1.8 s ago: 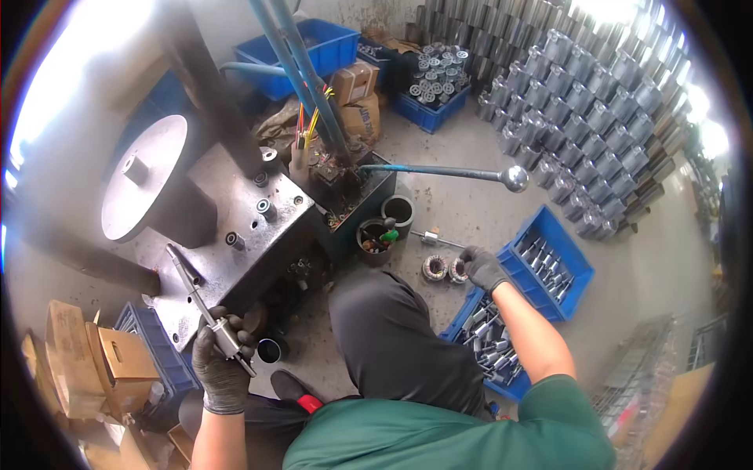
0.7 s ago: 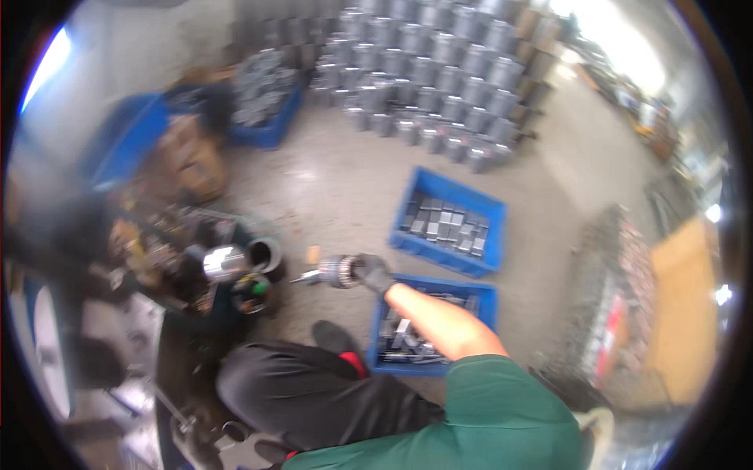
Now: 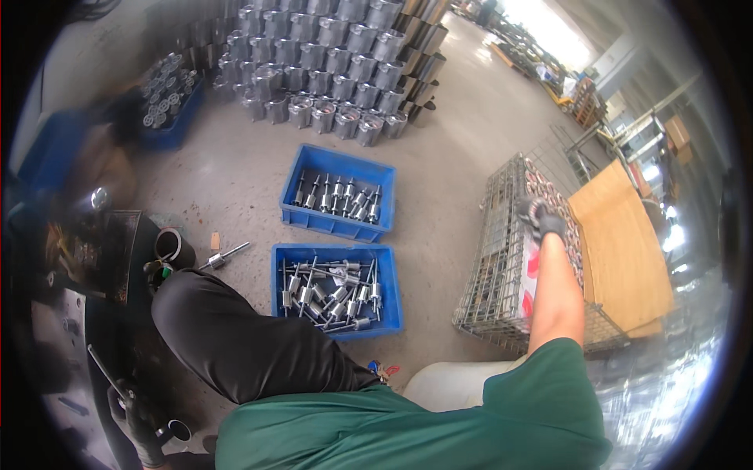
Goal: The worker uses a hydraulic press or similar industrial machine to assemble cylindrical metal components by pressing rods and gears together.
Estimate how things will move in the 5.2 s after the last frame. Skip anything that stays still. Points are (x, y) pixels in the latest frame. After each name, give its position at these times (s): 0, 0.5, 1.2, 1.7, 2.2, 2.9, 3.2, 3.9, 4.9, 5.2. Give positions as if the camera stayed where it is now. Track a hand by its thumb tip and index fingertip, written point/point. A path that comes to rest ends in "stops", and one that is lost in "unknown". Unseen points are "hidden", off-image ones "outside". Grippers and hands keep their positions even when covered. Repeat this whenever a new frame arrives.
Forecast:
steel rotor with long shaft: (129, 403) (142, 403) (138, 408) (119, 420) (113, 408) (117, 403) (114, 403) (114, 409) (105, 413) (107, 411)
pair of copper-wound stators: (535, 215) (548, 273) hidden hidden hidden hidden hidden hidden hidden hidden
small ball bearing: (66, 325) (66, 325) (66, 325) (66, 325) (67, 334) (67, 348) (64, 347) (65, 354) (70, 377) (71, 375)
left hand: (127, 393)/(123, 381) (144, 392)/(137, 381) (142, 403)/(135, 392) (104, 415)/(108, 396) (101, 409)/(102, 387) (112, 402)/(114, 387) (109, 403)/(112, 385) (103, 407)/(116, 390) (124, 398)/(118, 396) (123, 394)/(115, 388)
right hand: (535, 204)/(539, 219) (543, 265)/(554, 272) (234, 227)/(223, 230) (88, 314)/(85, 309) (82, 317)/(73, 317) (69, 352)/(61, 347) (69, 351)/(56, 349) (66, 354)/(58, 353) (53, 358)/(63, 387) (54, 362)/(63, 384)

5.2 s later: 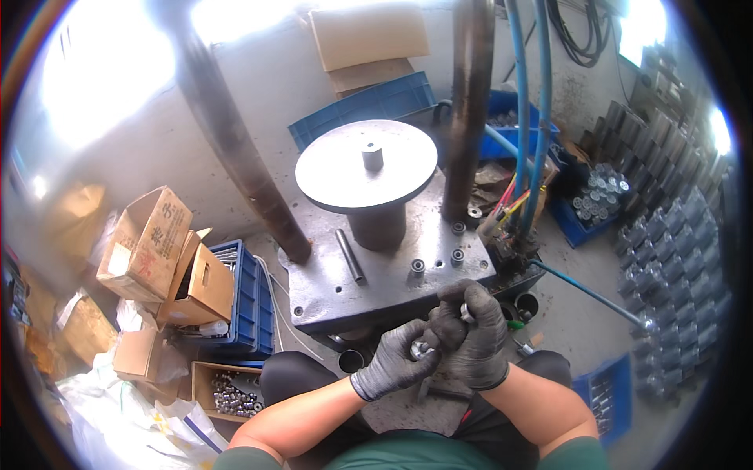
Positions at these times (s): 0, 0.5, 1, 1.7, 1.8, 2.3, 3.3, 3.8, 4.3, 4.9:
steel rotor with long shaft: (424, 347) (414, 333) (409, 343) (413, 360) (416, 356) (405, 350) (396, 343) (355, 268) (331, 66) (353, 61)
small ball bearing: (467, 311) (464, 274) (470, 287) (465, 295) (464, 296) (460, 302) hidden hidden (369, 153) (371, 149)
blue press lever with ball knob: (589, 291) (589, 291) (589, 291) (589, 291) (589, 291) (589, 291) (589, 291) (589, 291) (570, 284) (575, 284)
left hand: (437, 351)/(434, 338) (428, 338)/(427, 319) (424, 348)/(427, 321) (425, 364)/(421, 348) (429, 364)/(425, 347) (421, 356)/(417, 340) (413, 342)/(413, 332) (365, 289)/(343, 238) (351, 74)/(332, 60) (375, 69)/(353, 59)
right hand: (475, 287)/(441, 294) (486, 249)/(437, 250) (503, 258)/(430, 267) (448, 332)/(423, 316) (458, 313)/(447, 286) (446, 305)/(452, 293) (424, 275)/(425, 268) (426, 271)/(418, 274) (585, 317)/(585, 289) (610, 320)/(599, 302)

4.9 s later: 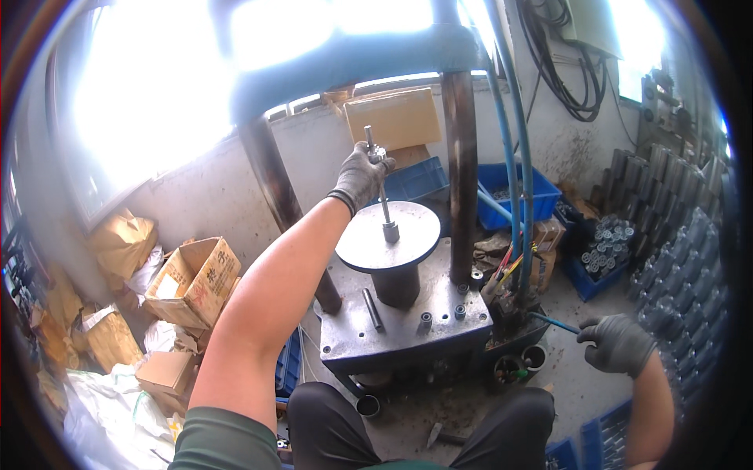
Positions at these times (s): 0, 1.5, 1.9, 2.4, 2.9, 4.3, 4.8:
steel rotor with long shaft: (376, 156) (365, 293) (419, 372) (425, 379) (408, 393) (406, 391) (372, 347)
small ball bearing: (389, 226) hidden hidden hidden (394, 353) (390, 354) (369, 328)
steel pressing sleeve: (373, 309) (373, 309) (373, 309) (373, 309) (373, 309) (380, 329) (361, 299)
left hand: (392, 163)/(377, 154) (385, 298)/(355, 271) (423, 377)/(419, 355) (415, 368)/(420, 348) (407, 373)/(416, 375) (412, 374)/(414, 365) (385, 335)/(380, 324)
right hand: (592, 351)/(582, 338) (493, 366)/(490, 347) (442, 324)/(439, 324) (431, 328)/(433, 307) (398, 328)/(388, 318) (429, 337)/(421, 330) (468, 315)/(473, 311)

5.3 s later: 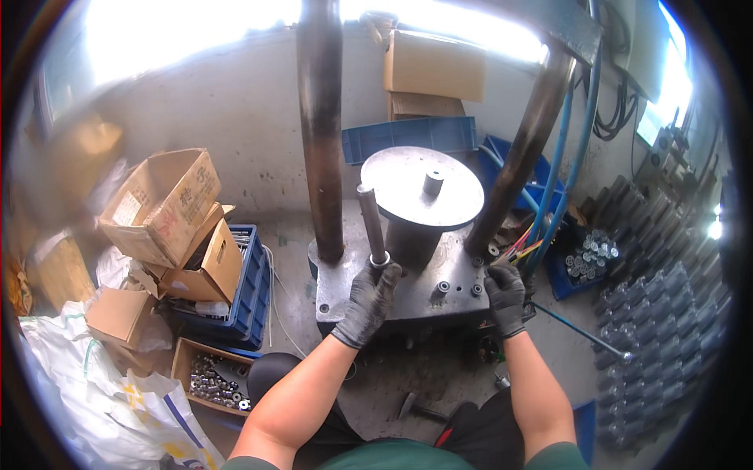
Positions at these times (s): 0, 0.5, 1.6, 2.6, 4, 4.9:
steel rotor with long shaft: (380, 286) (397, 280) (397, 256) (421, 136) (435, 147) (439, 146)
small ball bearing: (379, 261) (402, 260) hidden hidden hidden hidden
steel pressing sleeve: (372, 222) (411, 224) (316, 180) (359, 43) (432, 54) (439, 54)
small ball bearing: (463, 240) (443, 176) (460, 176) stops
blue press lever with ball knob: (579, 328) (579, 328) (560, 318) hidden (558, 322) (552, 342)
left hand: (397, 265)/(392, 249) (408, 261)/(403, 243) (373, 222)/(377, 207) (404, 73)/(404, 82) (447, 85)/(446, 97) (451, 86)/(449, 98)
right hand: (486, 278)/(489, 269) (443, 184)/(442, 173) (568, 329)/(572, 319) (627, 241)/(635, 227) (587, 356)/(582, 338) (565, 398)/(566, 396)

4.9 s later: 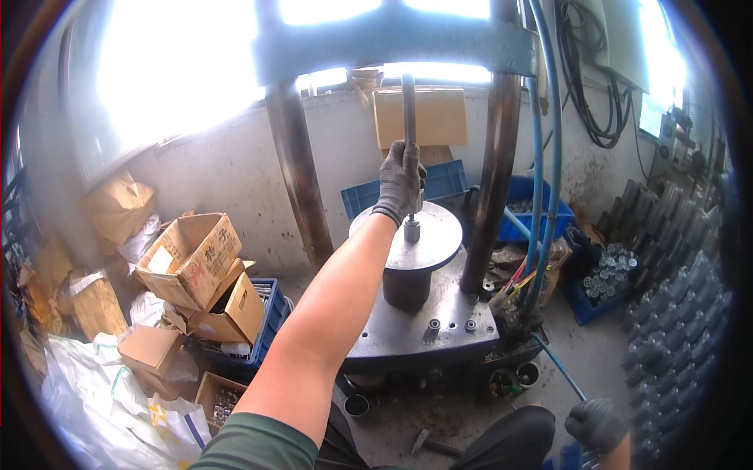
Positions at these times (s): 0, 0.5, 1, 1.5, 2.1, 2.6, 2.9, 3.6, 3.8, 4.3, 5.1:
small ball bearing: hidden hidden (409, 153) (411, 154) (421, 152) hidden hidden hidden hidden (426, 151) (426, 153)
steel pressing sleeve: (409, 110) (409, 110) (408, 113) (412, 112) (422, 111) stops
blue press lever with ball knob: (561, 369) (564, 352) (566, 349) (566, 350) (566, 349) (564, 347) (563, 348) (565, 366) stops
left hand: (415, 142)/(418, 152) (415, 141)/(417, 150) (417, 162)/(398, 151) (422, 186)/(414, 189) (432, 185)/(423, 187) (429, 140)/(423, 137) (428, 140)/(430, 145) (426, 140)/(429, 145) (419, 140)/(428, 144) stops
right hand: (570, 425)/(574, 423) (591, 382)/(588, 370) (594, 362)/(593, 352) (592, 363)/(590, 352) (589, 364)/(589, 352) (589, 365)/(588, 354) (588, 376)/(585, 363) (580, 418)/(574, 411) (584, 403)/(579, 394) (579, 416)/(575, 408) (585, 406)/(579, 399)

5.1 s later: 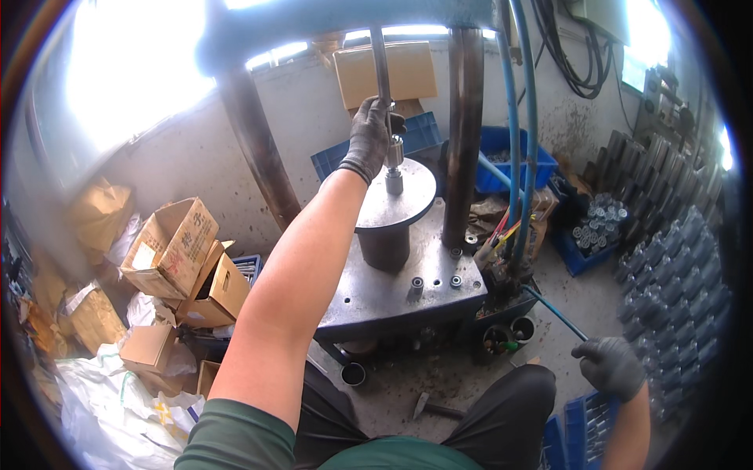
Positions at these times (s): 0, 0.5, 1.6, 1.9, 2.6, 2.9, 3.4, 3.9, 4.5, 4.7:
steel pressing sleeve: (381, 65) (380, 65) (380, 65) (378, 69) (380, 77) (380, 80) (381, 86) (382, 83) (382, 78) (382, 76)
right hand: (583, 364)/(577, 356) (582, 374)/(575, 370) (585, 367)/(578, 362) (584, 370)/(577, 365) (589, 373)/(582, 368) (591, 370)/(581, 365) (592, 364)/(586, 358) (590, 367)/(585, 360) (588, 370)/(580, 366) (596, 354)/(590, 345)

